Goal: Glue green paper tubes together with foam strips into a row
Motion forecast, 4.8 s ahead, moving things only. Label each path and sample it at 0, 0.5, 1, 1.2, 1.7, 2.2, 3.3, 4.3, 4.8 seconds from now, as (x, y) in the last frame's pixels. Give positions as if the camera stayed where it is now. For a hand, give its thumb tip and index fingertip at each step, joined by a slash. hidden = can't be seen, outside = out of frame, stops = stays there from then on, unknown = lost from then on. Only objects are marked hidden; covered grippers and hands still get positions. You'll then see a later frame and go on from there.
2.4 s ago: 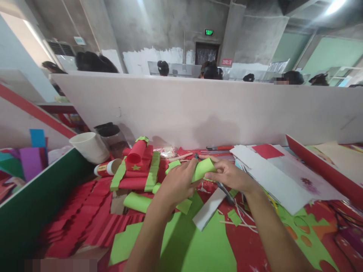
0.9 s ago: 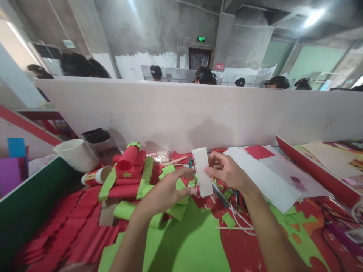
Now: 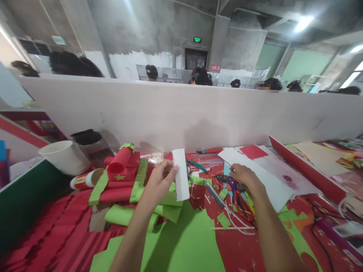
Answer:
white foam strip: (181, 175) (181, 175) (181, 176) (180, 176) (180, 175) (180, 176) (174, 179) stops
blue hot glue gun: (230, 181) (230, 181) (230, 181) (228, 181) (228, 179) (228, 174) (215, 148) (214, 151) (213, 154)
red and yellow scissors: (243, 196) (266, 188) stops
large white paper sheet: (259, 175) (252, 166) (253, 173) stops
left hand: (180, 167)/(176, 173) (181, 168)/(175, 174) (180, 168)/(175, 174) (180, 168)/(174, 174) (180, 168)/(175, 174) (179, 168)/(175, 173) (177, 166)/(172, 159) (176, 167)/(176, 167) (178, 162)/(177, 167)
right hand: (232, 173)/(233, 172) (245, 170)/(241, 165) (234, 186)/(235, 180) (233, 193)/(231, 183) (232, 191)/(232, 181) (227, 183)/(230, 175) (220, 157)/(228, 152) (213, 156)/(210, 162) (208, 157)/(209, 165)

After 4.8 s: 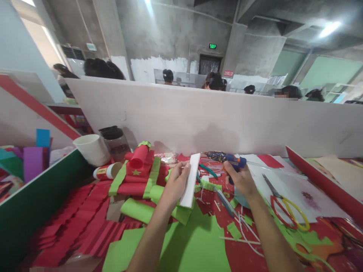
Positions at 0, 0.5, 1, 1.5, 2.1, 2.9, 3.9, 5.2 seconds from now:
blue hot glue gun: (228, 159) (226, 160) (226, 161) (226, 160) (227, 160) (226, 166) (225, 162) (222, 170)
right hand: (223, 163)/(222, 171) (222, 162)/(225, 175) (222, 164)/(222, 174) (222, 163)/(224, 173) (223, 163)/(226, 176) (221, 169)/(222, 181) (221, 165)/(221, 175) (218, 175)/(230, 188)

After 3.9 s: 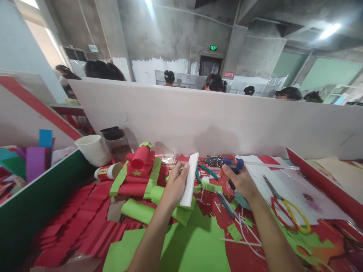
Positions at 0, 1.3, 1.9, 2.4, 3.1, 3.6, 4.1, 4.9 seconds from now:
blue hot glue gun: (226, 163) (223, 171) (223, 169) (223, 169) (222, 170) (222, 173) (222, 175) (220, 180)
left hand: (192, 165)/(190, 170) (189, 164)/(189, 170) (188, 164)/(188, 169) (187, 164)/(187, 167) (187, 164)/(187, 167) (187, 163)/(186, 167) (186, 162)/(186, 167) (183, 162)/(183, 166)
right hand: (222, 166)/(222, 176) (218, 176)/(230, 189) (219, 173)/(228, 185) (218, 174)/(222, 179) (218, 174)/(227, 185) (218, 177)/(230, 189) (218, 181)/(227, 191) (217, 186)/(216, 189)

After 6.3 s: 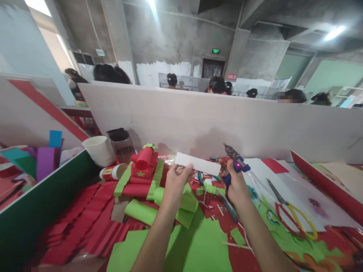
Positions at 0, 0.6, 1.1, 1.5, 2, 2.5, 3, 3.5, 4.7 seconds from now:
white foam strip: (198, 164) (209, 168) (208, 182) (204, 193) (193, 184) (194, 184) (194, 185) (194, 186) (192, 184)
blue hot glue gun: (235, 159) (244, 156) (234, 159) (229, 161) (236, 157) (228, 164) (228, 164) (230, 162) (225, 167)
left hand: (194, 165)/(188, 165) (190, 165)/(182, 157) (212, 186)/(208, 177) (213, 189)/(209, 178) (200, 175)/(189, 166) (198, 174)/(189, 165) (199, 175)/(190, 166) (199, 176)/(191, 167) (197, 173)/(187, 164)
right hand: (229, 161)/(226, 162) (228, 163)/(233, 161) (220, 172)/(220, 168) (217, 175)/(219, 169) (239, 160)/(229, 167) (227, 164)/(223, 177) (226, 164)/(226, 180) (229, 162)/(228, 179) (224, 167)/(228, 185)

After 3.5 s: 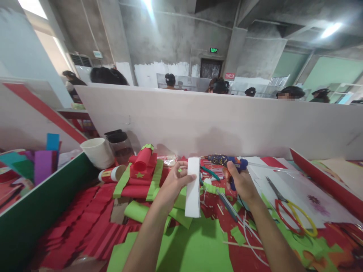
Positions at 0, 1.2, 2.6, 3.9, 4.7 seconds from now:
white foam strip: (193, 187) (191, 184) (190, 183) (188, 180) (187, 180)
blue hot glue gun: (229, 162) (224, 166) (224, 170) (224, 182) (224, 183)
left hand: (198, 176)/(190, 167) (195, 173)/(186, 164) (194, 172)/(185, 164) (190, 169)/(182, 162) (188, 169)/(180, 162)
right hand: (227, 162)/(227, 178) (222, 167)/(227, 185) (221, 172)/(229, 189) (223, 185)/(232, 197) (222, 186)/(232, 197)

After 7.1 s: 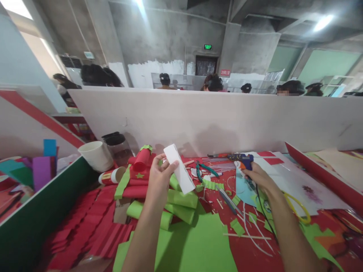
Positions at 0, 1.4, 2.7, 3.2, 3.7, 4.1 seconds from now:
green paper tube: (178, 198) (178, 198) (182, 188) (180, 182) (182, 185) (182, 188)
white foam strip: (179, 169) (182, 165) (220, 159) (223, 164) (225, 164) (224, 171)
blue hot glue gun: (242, 159) hidden (229, 181) stops
left hand: (180, 162)/(168, 157) (179, 160)/(167, 158) (183, 197)/(185, 186) (189, 194)/(188, 170) (190, 194)/(187, 183) (189, 197)/(186, 186)
right hand: (241, 171)/(242, 169) (204, 182)/(202, 171) (235, 161)/(233, 163) (239, 165)/(238, 164) (241, 165)/(240, 163) (240, 169)/(240, 170)

